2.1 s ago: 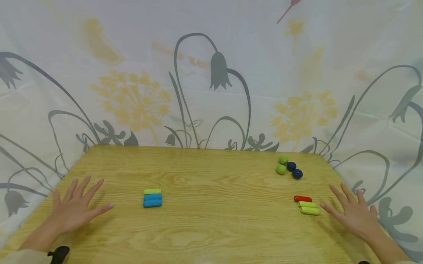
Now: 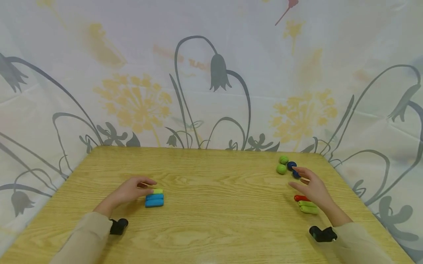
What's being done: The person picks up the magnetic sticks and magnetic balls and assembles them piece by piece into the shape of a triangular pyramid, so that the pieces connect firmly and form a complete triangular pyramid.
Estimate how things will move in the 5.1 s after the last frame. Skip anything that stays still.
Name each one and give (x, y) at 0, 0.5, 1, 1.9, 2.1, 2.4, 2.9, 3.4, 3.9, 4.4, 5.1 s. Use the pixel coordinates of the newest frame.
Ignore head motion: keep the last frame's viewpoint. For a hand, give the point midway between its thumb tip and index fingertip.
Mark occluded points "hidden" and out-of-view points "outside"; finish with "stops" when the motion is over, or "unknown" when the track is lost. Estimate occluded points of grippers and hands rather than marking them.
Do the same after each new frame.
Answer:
yellow-green magnetic stick: (157, 191) (157, 191) (159, 186) (183, 190) (187, 191) (192, 193) (199, 197) (204, 199) (207, 202) (211, 207) (207, 213)
green magnetic ball: (282, 169) (282, 169) (281, 169) (278, 172) (274, 173) (268, 177) (254, 183) (237, 192) (226, 197) (221, 201) (216, 199)
left hand: (158, 187) (160, 189) (162, 184) (186, 188) (189, 190) (194, 191) (201, 194) (206, 197) (210, 199) (213, 204) (218, 198)
right hand: (291, 174) (285, 169) (283, 166) (278, 171) (274, 172) (267, 175) (254, 182) (238, 191) (226, 197) stops

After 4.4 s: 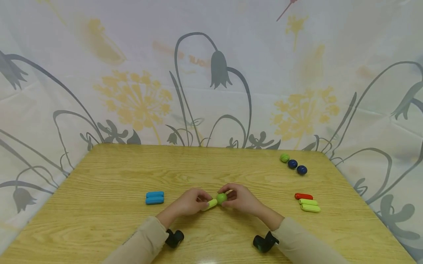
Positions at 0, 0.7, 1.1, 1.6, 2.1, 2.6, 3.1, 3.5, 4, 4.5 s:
yellow-green magnetic stick: (211, 205) (207, 211) stops
green magnetic ball: (221, 199) (216, 196) (215, 197) stops
yellow-green magnetic stick: (311, 208) (311, 208) (311, 208) (311, 208) (311, 208) (311, 208) (311, 208) (309, 208) (305, 210) (298, 210)
right hand: (222, 198) (223, 195) (238, 194) (258, 196) (276, 198) (291, 201) (303, 204) (310, 206) (307, 211) (299, 209)

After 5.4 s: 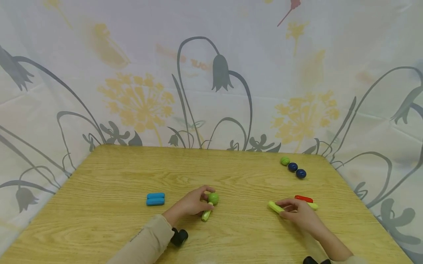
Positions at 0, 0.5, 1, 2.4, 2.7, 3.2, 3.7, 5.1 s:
yellow-green magnetic stick: (277, 208) (259, 206) (246, 206) (226, 205) stops
right hand: (278, 208) (260, 205) (247, 204) (233, 203) (241, 202) (258, 198) (270, 193) (298, 174)

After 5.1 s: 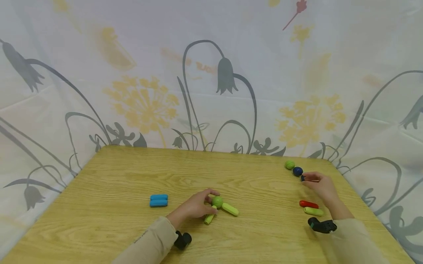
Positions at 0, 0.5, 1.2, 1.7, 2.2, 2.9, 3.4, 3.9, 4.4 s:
yellow-green magnetic stick: (211, 216) (211, 216) (212, 217) (215, 223) (215, 224) (216, 229) stops
green magnetic ball: (217, 202) (217, 201) (216, 202) (215, 206) (213, 208) (212, 211) stops
dark blue magnetic ball: (305, 177) (305, 178) (299, 186) (283, 191) (264, 200) (248, 206) (240, 210) (239, 209) (238, 206)
left hand: (221, 203) (221, 203) (220, 202) (218, 206) (217, 210) (216, 215) stops
right hand: (303, 178) (307, 176) (299, 184) (282, 189) (264, 198) (248, 205) (240, 208) (244, 208) (262, 207)

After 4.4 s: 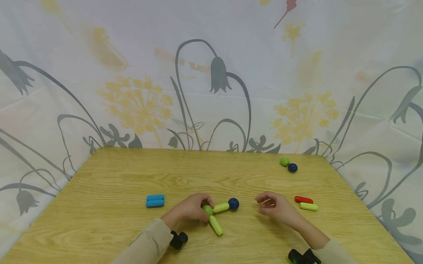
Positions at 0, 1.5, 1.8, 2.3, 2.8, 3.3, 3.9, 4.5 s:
yellow-green magnetic stick: (309, 207) (309, 207) (309, 207) (308, 209) (297, 215) (278, 214) (258, 212) (245, 209)
right hand: (258, 204) (297, 207) (304, 206) (307, 207) (295, 214) (276, 212) (256, 209) (243, 206)

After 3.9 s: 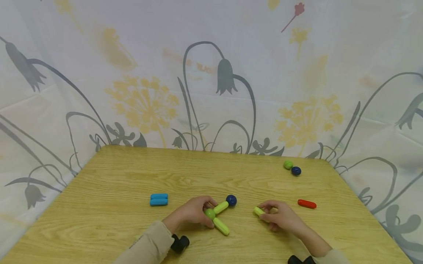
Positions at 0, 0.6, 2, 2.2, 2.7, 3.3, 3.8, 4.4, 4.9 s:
yellow-green magnetic stick: (261, 213) (248, 211) (242, 211) stops
dark blue magnetic ball: (296, 171) (296, 171) (296, 171) (296, 171) (296, 171) (296, 171) (292, 181) (273, 192) (260, 208)
right hand: (259, 210) (246, 207) (265, 192) (270, 188) (281, 178) (297, 169) (289, 179) (271, 191) (257, 208)

